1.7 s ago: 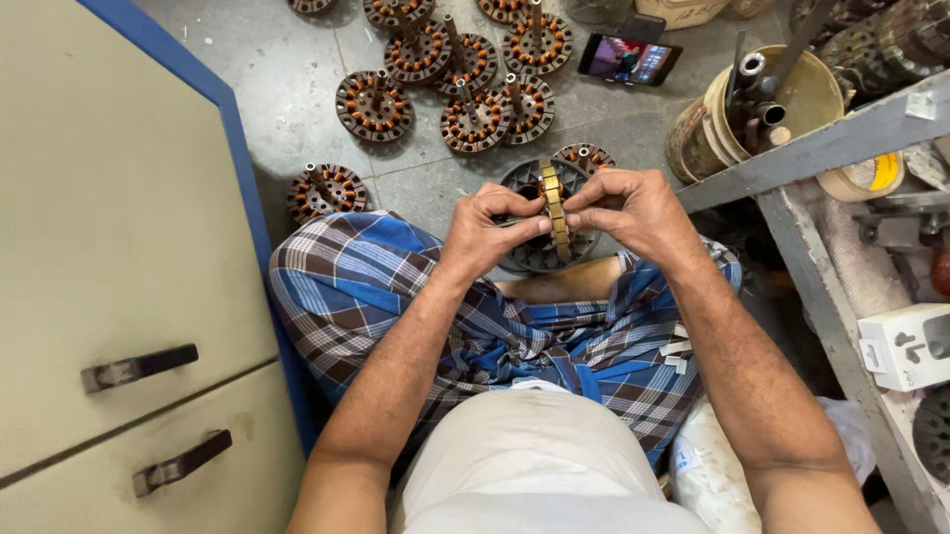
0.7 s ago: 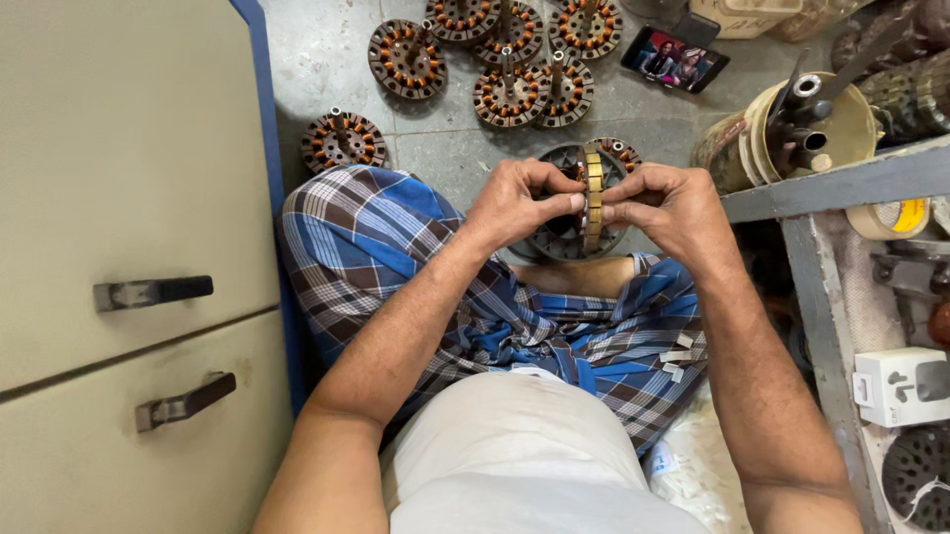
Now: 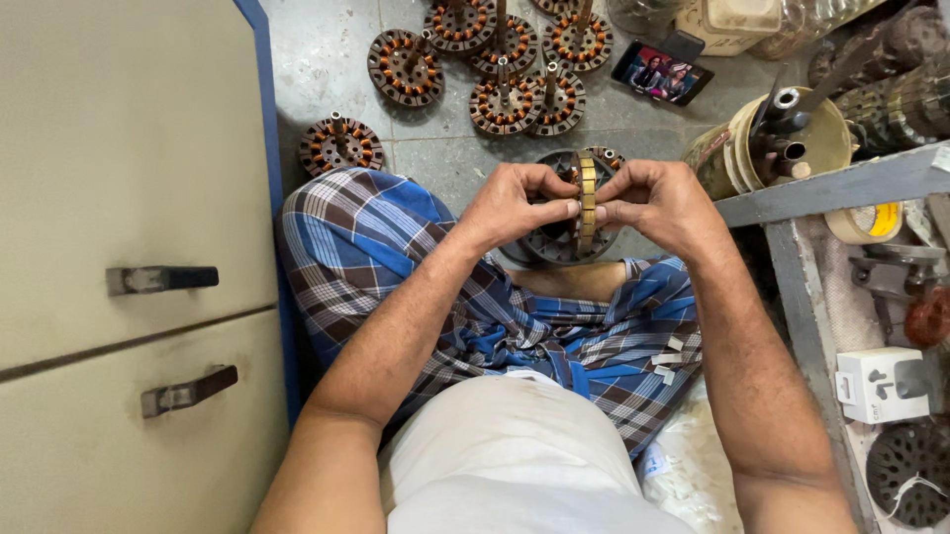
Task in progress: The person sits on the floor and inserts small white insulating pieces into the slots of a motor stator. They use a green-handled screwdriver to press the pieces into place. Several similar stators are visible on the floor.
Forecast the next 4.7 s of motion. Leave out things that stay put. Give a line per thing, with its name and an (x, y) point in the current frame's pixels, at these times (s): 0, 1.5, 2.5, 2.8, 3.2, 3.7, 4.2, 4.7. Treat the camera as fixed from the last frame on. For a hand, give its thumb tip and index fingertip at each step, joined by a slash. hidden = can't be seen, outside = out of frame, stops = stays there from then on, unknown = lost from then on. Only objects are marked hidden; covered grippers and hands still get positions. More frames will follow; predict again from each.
copper-wound stator with yellow rim and shaft: (586, 203) (590, 216) (599, 209) (598, 206) (592, 209) (583, 224) (603, 238) (603, 238)
left hand: (575, 208)/(576, 196) (595, 273)/(604, 154) (622, 253)/(603, 136) (620, 253)/(602, 136) (615, 250)/(601, 141) (593, 262)/(585, 165) (411, 184)/(397, 162) (415, 273)/(430, 265)
right hand: (602, 213)/(603, 201) (632, 298)/(637, 286) (545, 315)/(547, 302) (543, 312)/(546, 299) (544, 314)/(546, 302) (551, 344)/(555, 335) (593, 388)/(597, 379) (614, 434)/(620, 424)

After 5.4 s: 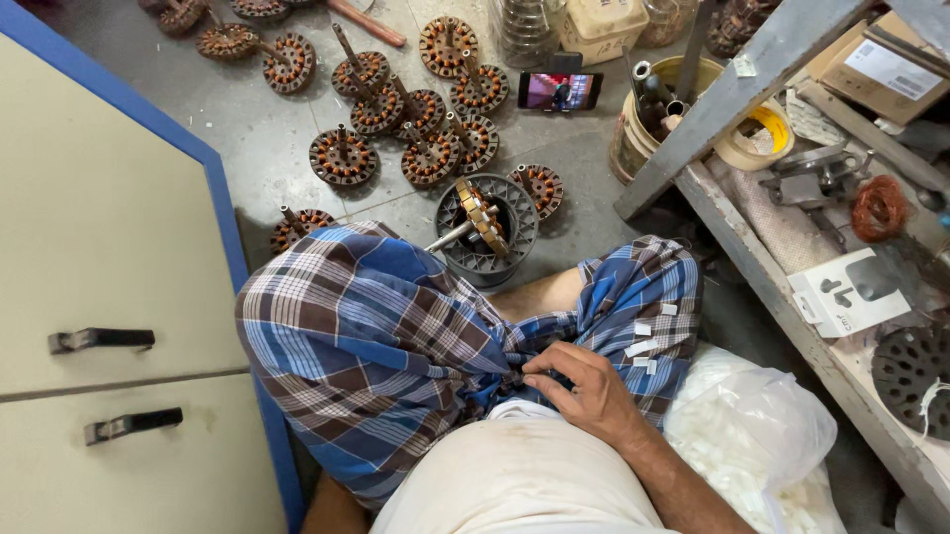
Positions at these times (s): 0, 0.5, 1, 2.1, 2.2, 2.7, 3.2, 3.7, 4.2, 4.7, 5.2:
copper-wound stator with yellow rim and shaft: (482, 218) (482, 218) (482, 218) (472, 199) (471, 199) (476, 197) (478, 196) (478, 197) (474, 204) (471, 209) (466, 214)
green-handled screwdriver: hidden (173, 273) (525, 280) (501, 194) (497, 193) (493, 196) (491, 195) (487, 195) (498, 209) (490, 226) (510, 221)
left hand: (363, 334)/(365, 321) (205, 285)/(165, 277) (508, 288)/(508, 266) (446, 191)/(452, 171) (446, 190)/(454, 169) (450, 181)/(462, 166) (454, 179)/(463, 167) (453, 180)/(463, 168) (447, 190)/(460, 179) (449, 193)/(457, 178) (442, 202)/(453, 183)
right hand: (528, 381)/(531, 371) (525, 365)/(526, 348) (522, 296)/(527, 264) (499, 200)/(509, 181) (493, 200)/(504, 180) (486, 200)/(499, 186) (484, 198)/(497, 185) (480, 199)/(493, 188) (490, 213)/(499, 196) (478, 227)/(479, 209) (503, 228)/(513, 208)

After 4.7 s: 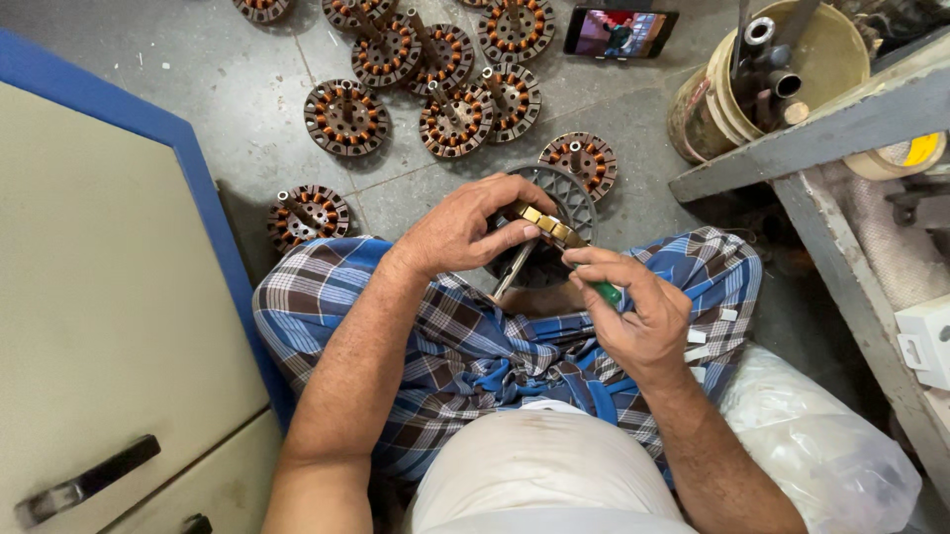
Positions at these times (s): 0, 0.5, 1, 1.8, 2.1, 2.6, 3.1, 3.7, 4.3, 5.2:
green-handled screwdriver: (597, 285) (621, 278) (664, 278) (654, 260) (626, 238) (597, 237) (583, 238) (596, 234) (593, 238) (586, 217)
left hand: (540, 231)/(546, 207) (533, 244)/(545, 217) (576, 272)/(487, 170) (572, 274)/(536, 185) (536, 254)/(526, 173) (531, 238)/(529, 172) (528, 241)/(526, 178) (525, 241)/(523, 176) (527, 242)/(523, 181) (555, 275)/(518, 224)
right hand: (577, 280)/(586, 266) (608, 284)/(626, 265) (652, 284)/(659, 258) (642, 262)/(654, 240) (609, 240)/(623, 220) (580, 242)/(607, 221) (567, 237)/(593, 220) (572, 237)/(600, 220) (570, 236)/(597, 226) (570, 221)/(594, 197)

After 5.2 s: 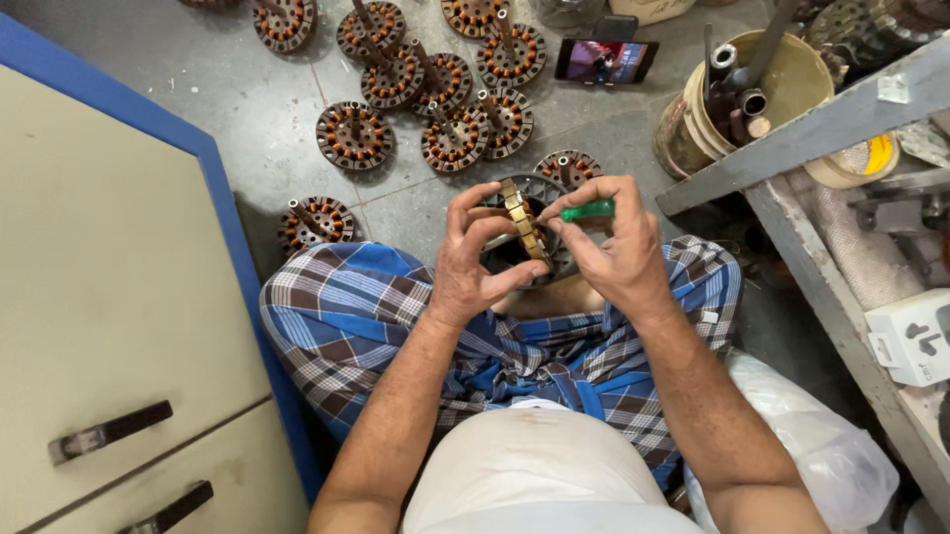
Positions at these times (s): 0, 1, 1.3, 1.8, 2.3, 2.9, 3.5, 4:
green-handled screwdriver: (572, 214) (563, 204) (566, 205) (563, 211) (565, 210) (562, 199) (601, 327) (630, 434)
left hand: (548, 272)/(512, 225) (547, 272)/(521, 232) (548, 269)/(519, 233) (548, 272)/(515, 239) (546, 273)/(515, 237) (546, 273)/(518, 237) (559, 266)/(512, 201) (562, 274)/(522, 171)
right hand: (559, 220)/(579, 197) (552, 219)/(562, 172) (553, 216)/(566, 185) (560, 218)/(563, 196) (559, 220)/(562, 198) (549, 216)/(550, 170) (614, 352)/(582, 293) (656, 407)/(658, 396)

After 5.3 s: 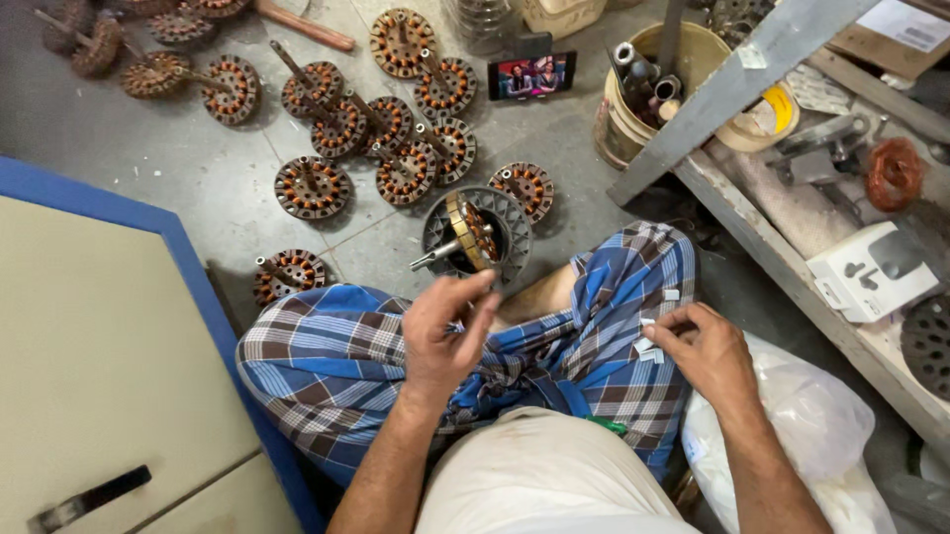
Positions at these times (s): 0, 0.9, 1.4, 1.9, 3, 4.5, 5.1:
small white insulating piece: (649, 323) (651, 320) (594, 347) (559, 350) (465, 247) hidden hidden
left hand: (497, 297)/(491, 276) (592, 372)/(591, 361) (589, 366)/(592, 346) (551, 357)/(548, 347) (441, 257)/(441, 204) (452, 264)/(444, 205) (447, 260)/(436, 199)
right hand: (648, 330)/(662, 325) (643, 332)/(661, 323) (599, 354)/(599, 345) (569, 353)/(568, 341) (478, 253)/(470, 239) stops

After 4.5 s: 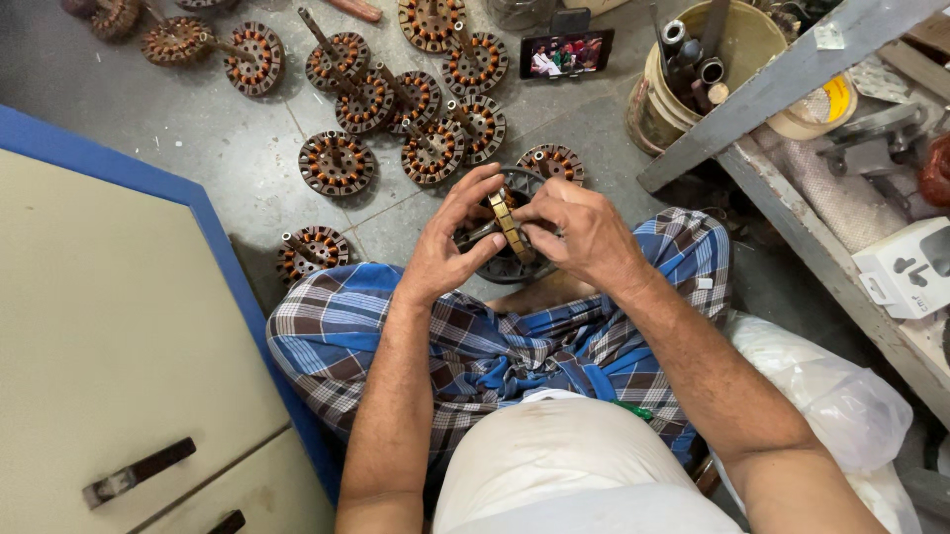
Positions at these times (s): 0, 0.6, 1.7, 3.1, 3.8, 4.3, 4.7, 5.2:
small white insulating piece: hidden hidden hidden (686, 300) (601, 296) (560, 294) (552, 305) (533, 237)
left hand: (506, 241)/(501, 179) (500, 237)/(494, 173) (499, 232)/(494, 216) (538, 257)/(493, 154) (543, 277)/(542, 265) (555, 301)/(552, 299) (547, 313)/(540, 302) (510, 254)/(503, 173)
right hand: (530, 230)/(522, 215) (524, 232)/(517, 217) (527, 220)/(519, 212) (696, 301)/(703, 288) (617, 308)/(617, 294) (577, 305)/(568, 294) (565, 306)/(564, 293) (542, 244)/(543, 230)

